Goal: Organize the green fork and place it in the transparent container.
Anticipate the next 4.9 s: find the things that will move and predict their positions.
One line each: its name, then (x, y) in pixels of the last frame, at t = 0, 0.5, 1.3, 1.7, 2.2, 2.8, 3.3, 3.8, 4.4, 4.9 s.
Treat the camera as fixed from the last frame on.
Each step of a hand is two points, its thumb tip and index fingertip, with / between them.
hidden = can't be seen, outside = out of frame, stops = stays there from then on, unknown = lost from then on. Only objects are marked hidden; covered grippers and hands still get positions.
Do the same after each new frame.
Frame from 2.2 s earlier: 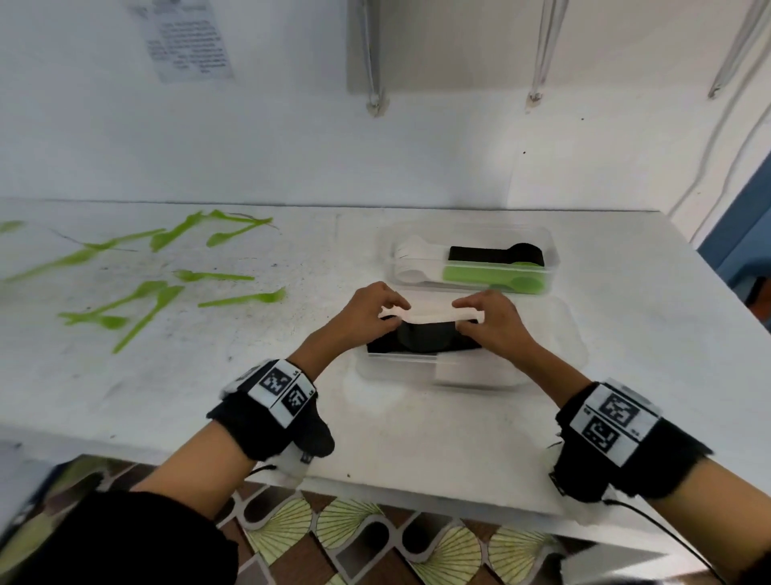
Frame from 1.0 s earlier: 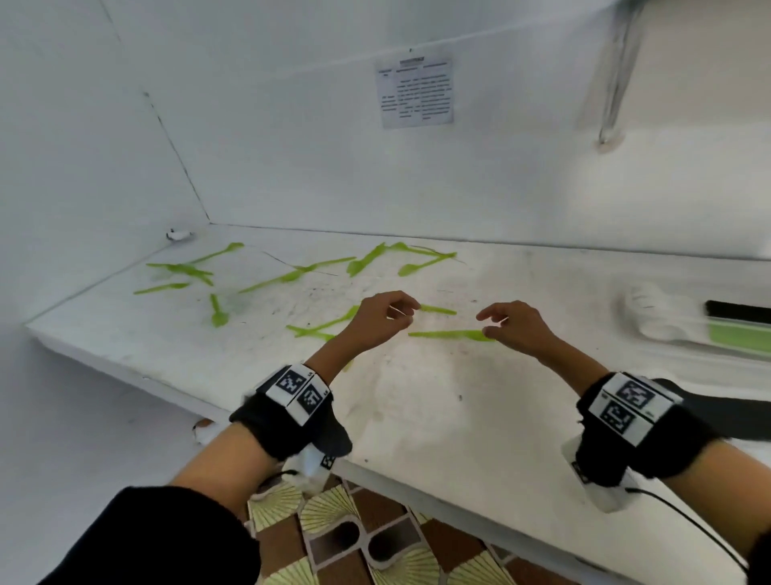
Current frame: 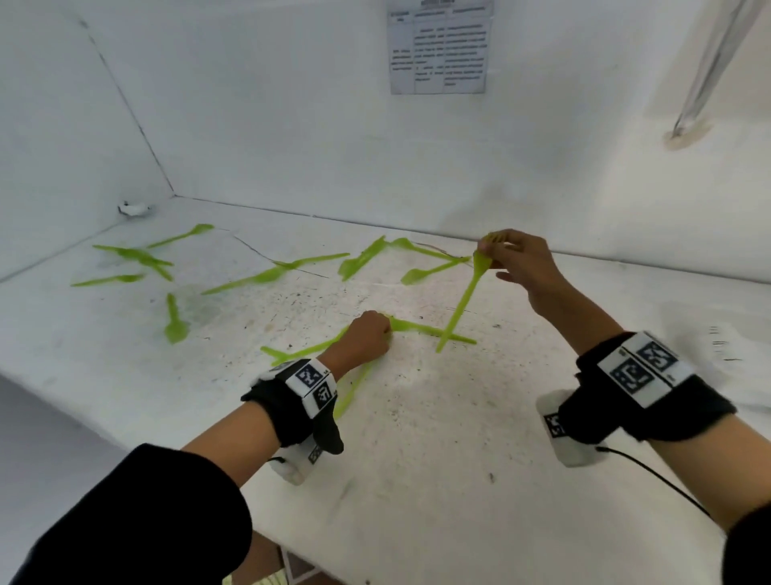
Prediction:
green plastic fork: (465, 299) (414, 297) hidden hidden hidden hidden hidden hidden hidden hidden
green plastic fork: (430, 330) (417, 327) (408, 275) hidden hidden hidden hidden hidden hidden hidden
green plastic fork: (357, 384) (349, 255) hidden hidden hidden hidden hidden hidden hidden hidden
green plastic fork: (313, 350) (313, 350) (303, 321) (324, 320) hidden hidden hidden hidden hidden hidden
green plastic fork: (431, 270) (431, 270) (431, 270) (431, 270) (431, 270) (432, 283) (441, 220) hidden hidden hidden
green plastic fork: (364, 259) (364, 259) (364, 259) (364, 259) (364, 259) (364, 259) (364, 259) (361, 273) (311, 235) hidden
left hand: (383, 341)/(382, 346) (359, 259)/(378, 260) (354, 301)/(365, 314) (335, 351)/(348, 343) (319, 378)/(335, 368) (339, 350)/(338, 346) (363, 234)/(366, 241) (380, 248)/(378, 240) (334, 201)/(332, 199) (287, 221)/(296, 223)
right hand: (478, 244)/(482, 244) (393, 322)/(406, 305) (397, 239)/(403, 239) (378, 251)/(389, 247) (402, 270)/(406, 267) (432, 278)/(425, 273) (443, 226)/(436, 219) (420, 250)/(428, 245) (401, 251)/(418, 244) (354, 260)/(349, 257)

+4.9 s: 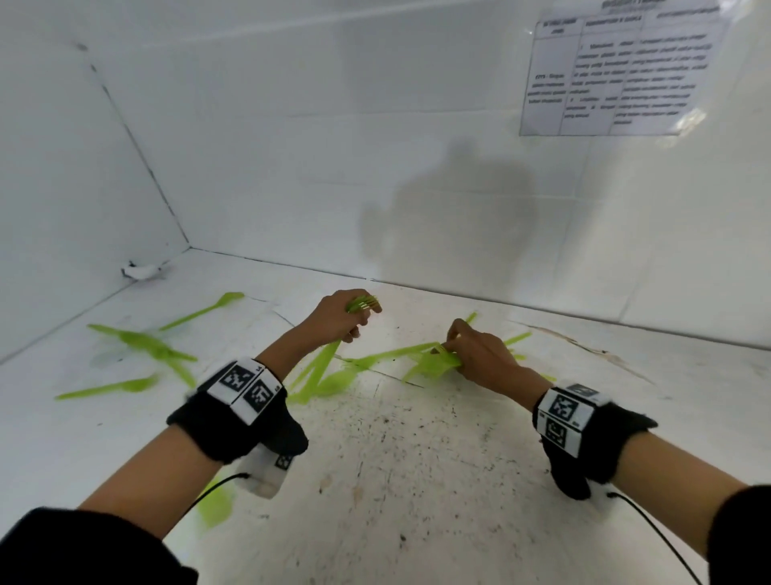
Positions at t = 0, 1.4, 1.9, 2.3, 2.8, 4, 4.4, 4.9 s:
green plastic fork: (392, 353) (295, 284) (238, 353) (247, 379) hidden hidden hidden hidden
green plastic spoon: (325, 387) (325, 387) (288, 400) (287, 392) (365, 448) hidden hidden hidden
bunch of green forks: (331, 347) (196, 351) (149, 350) (215, 367) (338, 415) hidden hidden outside
left hand: (365, 311)/(378, 314) (257, 308)/(231, 282) (212, 325)/(210, 306) (250, 322)/(262, 317) (398, 355)/(395, 371) unknown
right hand: (452, 357)/(442, 350) (371, 386)/(376, 388) (323, 380)/(348, 377) (320, 361)/(327, 355) (404, 383)/(412, 385) unknown

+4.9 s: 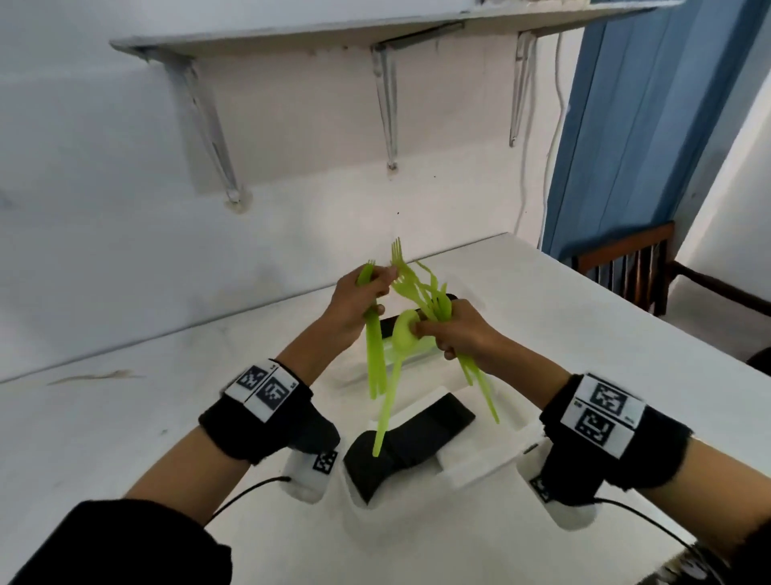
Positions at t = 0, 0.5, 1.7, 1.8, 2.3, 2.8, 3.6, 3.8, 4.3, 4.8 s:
green plastic spoon: (393, 380) (425, 364) (432, 306) (432, 307) (441, 323) (435, 328) (432, 324) (432, 324) hidden hidden
bunch of green forks: (373, 332) (370, 311) (367, 323) (385, 316) (359, 329) (392, 329) (393, 330) (375, 332) (376, 307) (360, 327)
left hand: (394, 270)/(391, 277) (341, 249)/(354, 252) (420, 313)/(413, 307) (422, 323)/(418, 314) (416, 332)/(421, 327) (416, 337)/(412, 335) (418, 332)/(410, 330) (420, 301)/(411, 302) (358, 237)/(367, 248) (356, 268)/(359, 260)
right hand: (412, 330)/(422, 331) (408, 316)/(411, 328) (452, 279)/(454, 276) (453, 287)/(454, 283) (456, 313)/(452, 311) (452, 318)/(461, 313) (438, 308)/(455, 304) (428, 275)/(433, 284) (384, 260)/(383, 270) (394, 267)/(382, 279)

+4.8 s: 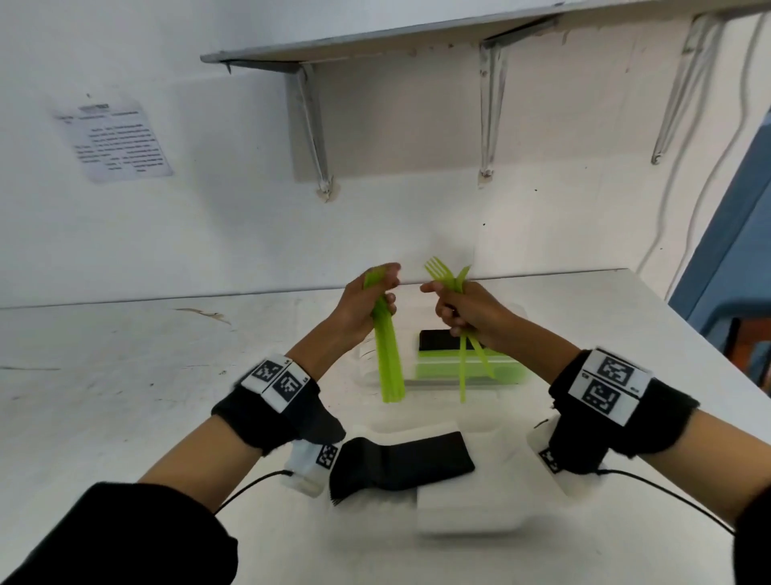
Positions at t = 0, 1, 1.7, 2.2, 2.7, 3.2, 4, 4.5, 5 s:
bunch of green forks: (384, 335) (398, 349) (397, 348) (396, 344) (427, 373) (401, 484) (399, 497) (387, 499) (389, 504)
left hand: (395, 276)/(399, 269) (397, 269)/(407, 287) (387, 265)/(384, 287) (395, 271)/(397, 267) (390, 359)/(396, 342) (368, 495)/(378, 472) (376, 498)/(382, 470) (377, 507)/(383, 478) (379, 499)/(384, 478)
right hand: (434, 283)/(423, 293) (420, 298)/(412, 288) (401, 323)/(396, 342) (391, 338)/(384, 345) (420, 385)/(420, 368) (430, 501)/(410, 465) (432, 504)/(413, 481) (424, 501)/(417, 480) (416, 495)/(415, 480)

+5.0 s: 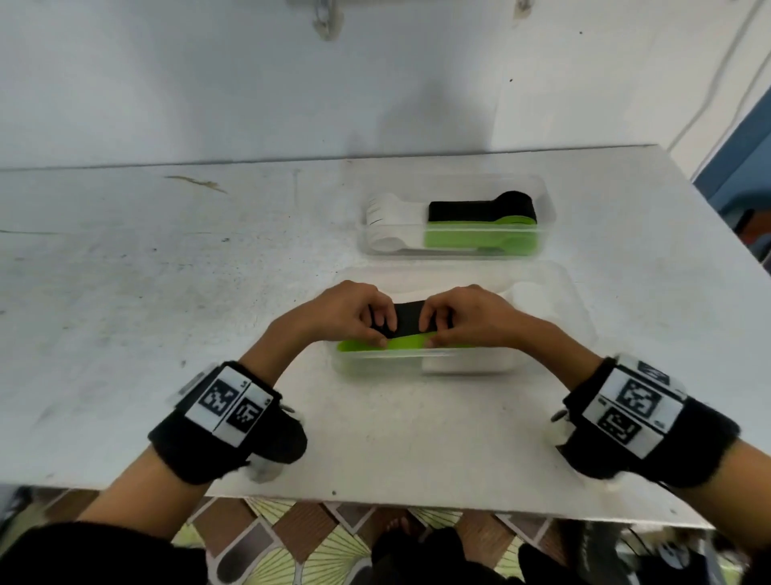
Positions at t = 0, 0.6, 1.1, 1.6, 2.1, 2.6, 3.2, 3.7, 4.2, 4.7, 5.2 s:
bunch of green forks: (401, 344) (468, 336) stops
left hand: (388, 345)/(393, 329) (109, 315)/(117, 302) outside outside outside outside outside outside outside outside outside
right hand: (423, 342)/(422, 330) (157, 324)/(147, 301) outside outside outside outside outside outside outside outside outside

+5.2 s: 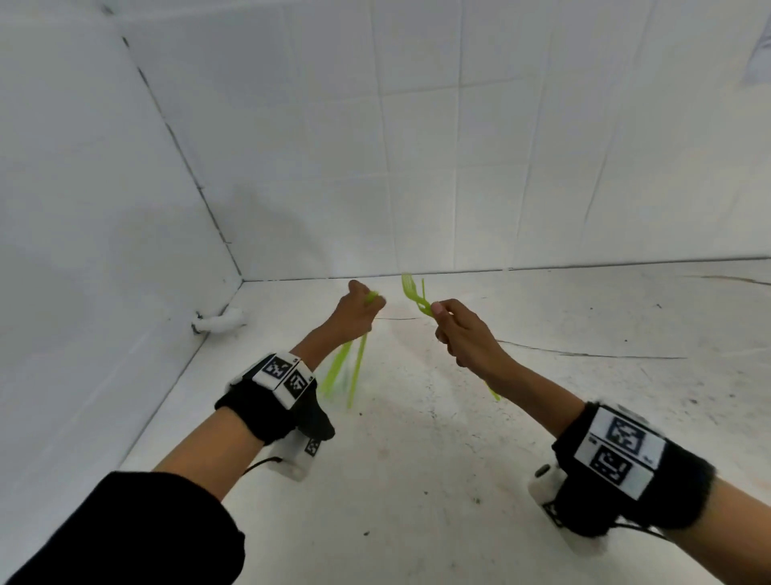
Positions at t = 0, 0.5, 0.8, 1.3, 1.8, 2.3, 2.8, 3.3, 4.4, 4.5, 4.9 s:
bunch of green forks: hidden (387, 370) (346, 349) (382, 370) (387, 361) (464, 373) (740, 422) outside hidden hidden hidden
left hand: (377, 302)/(366, 298) (372, 308)/(379, 313) (314, 294)/(334, 300) (378, 303)/(390, 308) (378, 285)/(388, 304) (449, 305)/(463, 320) (755, 340)/outside outside unknown
right hand: (435, 300)/(427, 314) (403, 328)/(389, 350) (415, 337)/(405, 379) (389, 340)/(391, 366) (391, 364)/(382, 374) (459, 392)/(460, 389) (752, 438)/(720, 432) outside unknown

